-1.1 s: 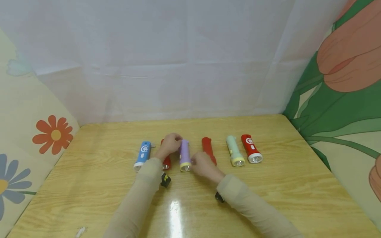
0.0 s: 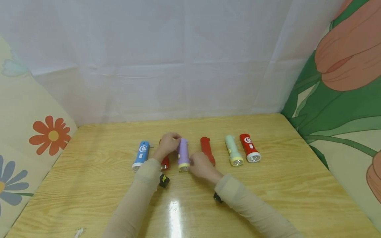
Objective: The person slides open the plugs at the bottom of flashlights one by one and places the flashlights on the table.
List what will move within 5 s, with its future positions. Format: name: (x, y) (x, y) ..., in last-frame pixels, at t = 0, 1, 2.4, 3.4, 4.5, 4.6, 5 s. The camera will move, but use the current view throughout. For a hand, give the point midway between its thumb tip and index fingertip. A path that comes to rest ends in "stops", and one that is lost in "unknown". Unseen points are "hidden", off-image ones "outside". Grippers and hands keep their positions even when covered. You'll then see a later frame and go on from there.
right hand: (189, 168) (190, 167) (187, 161) (185, 158) stops

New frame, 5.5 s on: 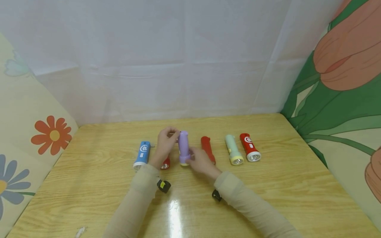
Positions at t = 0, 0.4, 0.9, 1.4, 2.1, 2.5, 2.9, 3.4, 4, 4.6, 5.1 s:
left hand: (180, 133) (181, 133) (180, 135) (181, 134) (182, 136) (181, 138) (181, 140) (182, 143) stops

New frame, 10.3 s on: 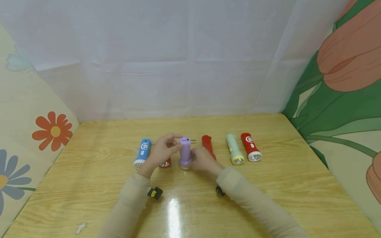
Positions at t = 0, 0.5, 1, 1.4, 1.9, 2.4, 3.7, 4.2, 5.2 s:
left hand: (183, 142) (183, 140) (182, 137) stops

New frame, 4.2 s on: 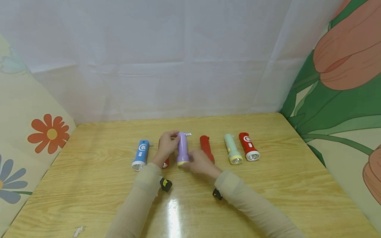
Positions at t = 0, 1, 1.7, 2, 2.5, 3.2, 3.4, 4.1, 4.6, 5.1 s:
left hand: (180, 134) (180, 136) (181, 138) (181, 138) (181, 139) (181, 138) (181, 138) (184, 135) (186, 138) (187, 141)
right hand: (183, 165) (184, 165) (183, 163) (183, 163) (185, 164) (184, 162) (185, 162) (193, 158) (202, 158) (209, 161)

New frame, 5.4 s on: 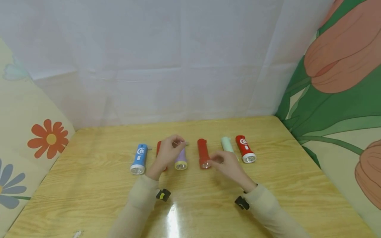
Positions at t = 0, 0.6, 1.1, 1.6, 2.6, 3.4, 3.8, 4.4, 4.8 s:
left hand: (186, 144) (189, 142) (193, 139) (196, 138) (201, 140) (202, 141) (201, 140) stops

